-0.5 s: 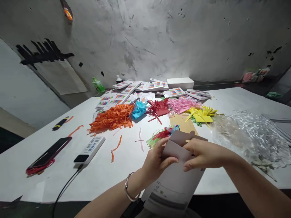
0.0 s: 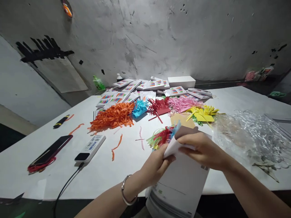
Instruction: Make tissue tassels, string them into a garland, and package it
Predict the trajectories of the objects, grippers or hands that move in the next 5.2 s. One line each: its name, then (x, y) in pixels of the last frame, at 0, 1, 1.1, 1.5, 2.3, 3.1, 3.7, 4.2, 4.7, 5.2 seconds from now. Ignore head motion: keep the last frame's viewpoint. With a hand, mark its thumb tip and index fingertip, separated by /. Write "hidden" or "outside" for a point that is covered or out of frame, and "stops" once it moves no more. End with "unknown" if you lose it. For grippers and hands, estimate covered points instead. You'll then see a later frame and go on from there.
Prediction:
white printed packaging box: (181, 176) (180, 175) (180, 176) (178, 175) (176, 178) (186, 175) (175, 184) (177, 186) stops
left hand: (172, 156)/(175, 151) (160, 150)/(165, 143) (160, 151)/(165, 145) (158, 152)/(157, 152) (156, 150)/(154, 155) (163, 152)/(161, 155) (157, 152)/(162, 160) (167, 152)/(170, 152) (169, 150)/(171, 145) (170, 150)/(171, 144)
right hand: (185, 148)/(179, 148) (194, 158)/(192, 157) (193, 159)/(194, 158) (196, 160)/(201, 156) (202, 154)/(203, 155) (205, 160)/(212, 161) (202, 161)/(195, 160) (182, 155)/(178, 147) (182, 148)/(181, 148) (182, 150)/(180, 148)

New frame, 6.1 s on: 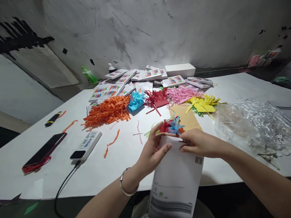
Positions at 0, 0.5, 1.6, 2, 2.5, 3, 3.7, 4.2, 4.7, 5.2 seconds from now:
white printed packaging box: (176, 179) (177, 177) (144, 159) (136, 154) stops
tan sticker sheet: (186, 118) (186, 118) (188, 121) (185, 122) (193, 108) (188, 116) (189, 118) (189, 121) stops
left hand: (171, 144)/(169, 127) (161, 136)/(167, 137) unknown
right hand: (182, 150)/(187, 149) (192, 138)/(187, 145) (203, 129)/(201, 129) (192, 125)/(195, 118) (206, 114)/(206, 114) (195, 113)/(191, 112) (193, 114)/(191, 111) (193, 114)/(192, 114) stops

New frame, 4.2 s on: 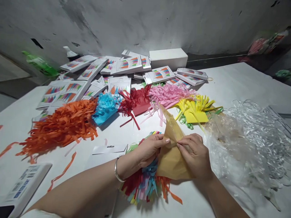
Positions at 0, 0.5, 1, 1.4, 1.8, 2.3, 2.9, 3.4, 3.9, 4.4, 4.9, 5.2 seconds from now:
white printed packaging box: (104, 199) (104, 199) (104, 199) (104, 199) (104, 199) (109, 215) outside outside outside outside (29, 201) (56, 203)
multicolored tissue tassel bundle: (145, 180) (145, 180) (145, 180) (145, 180) (145, 180) (145, 180) (145, 180) (145, 180) (145, 180) (145, 180) (145, 180) (137, 184)
tan sticker sheet: (174, 147) (174, 146) (175, 146) (177, 142) (184, 156) stops
left hand: (174, 141)/(176, 142) (174, 141)/(173, 141) (175, 141)/(173, 143) (175, 135)/(175, 133) (112, 143)/(113, 127) (95, 162)/(97, 156) (32, 211)/(55, 199) (34, 213)/(56, 202) (28, 217)/(54, 203) outside/(44, 200) unknown
right hand: (180, 142)/(178, 144) (181, 143)/(177, 146) (181, 143)/(177, 144) (185, 146)/(184, 147) (191, 154)/(193, 154) (72, 205)/(91, 196) (52, 215)/(62, 211) (69, 204)/(65, 211) (65, 199)/(85, 173) (71, 195)/(85, 167) outside/(75, 201) (114, 173)/(122, 156)

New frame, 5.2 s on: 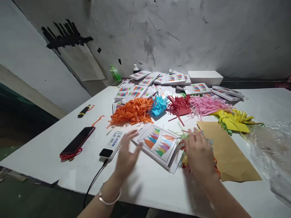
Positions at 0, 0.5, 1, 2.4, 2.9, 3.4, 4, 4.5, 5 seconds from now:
white printed packaging box: (157, 145) (158, 140) (166, 140) (190, 178) (191, 181) (200, 149) (195, 158) (198, 160) (204, 173)
multicolored tissue tassel bundle: (198, 154) (198, 153) (190, 171) hidden hidden (211, 115) (180, 141) (186, 142) (190, 145)
left hand: (141, 142)/(138, 134) (167, 156)/(173, 137) (172, 154)/(180, 136) (167, 166)/(172, 159) (166, 176)/(169, 165) unknown
right hand: (181, 142)/(184, 134) (201, 154)/(198, 138) (188, 162)/(177, 159) unknown

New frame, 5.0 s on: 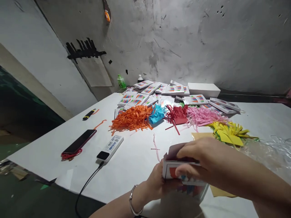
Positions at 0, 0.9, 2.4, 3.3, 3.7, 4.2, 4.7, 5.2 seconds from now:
white printed packaging box: (184, 179) (185, 171) (189, 176) (188, 178) (187, 178) (186, 186) (186, 186) (193, 186)
multicolored tissue tassel bundle: (178, 153) (184, 160) hidden hidden hidden hidden hidden hidden
left hand: (182, 184)/(181, 171) (155, 165)/(157, 152) (175, 156)/(179, 154) (181, 159)/(184, 153) (179, 158)/(183, 149) (187, 161)/(178, 133) (188, 167)/(176, 134) (186, 161)/(189, 155)
right hand: (170, 170)/(175, 176) (210, 172)/(213, 160) (202, 162)/(202, 156) (204, 163)/(198, 158) (202, 160)/(191, 153) (198, 161)/(186, 155) (198, 163)/(183, 155) (211, 166)/(197, 161)

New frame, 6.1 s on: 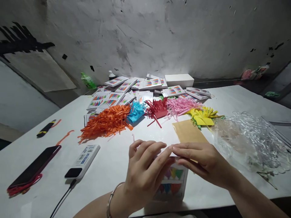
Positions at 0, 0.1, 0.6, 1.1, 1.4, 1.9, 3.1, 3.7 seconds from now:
white printed packaging box: (169, 180) (167, 180) (154, 184) (152, 164) (166, 161) (174, 156) (166, 160) (166, 161)
tan sticker sheet: (192, 136) (192, 136) (192, 136) (192, 136) (192, 145) (195, 137) (192, 147) (184, 142)
left hand: (167, 157)/(172, 151) (160, 157)/(166, 151) (153, 142)/(155, 142) (168, 137)/(162, 140) (184, 143)/(180, 147) (179, 135)/(182, 137) (176, 141)/(177, 143) (186, 139)/(183, 130)
right hand: (180, 162)/(169, 151) (181, 159)/(171, 152) (173, 145)/(170, 142) (186, 144)/(184, 140) (203, 144)/(206, 136) (197, 143)/(195, 140) (200, 146)/(204, 141) (195, 141)/(200, 134)

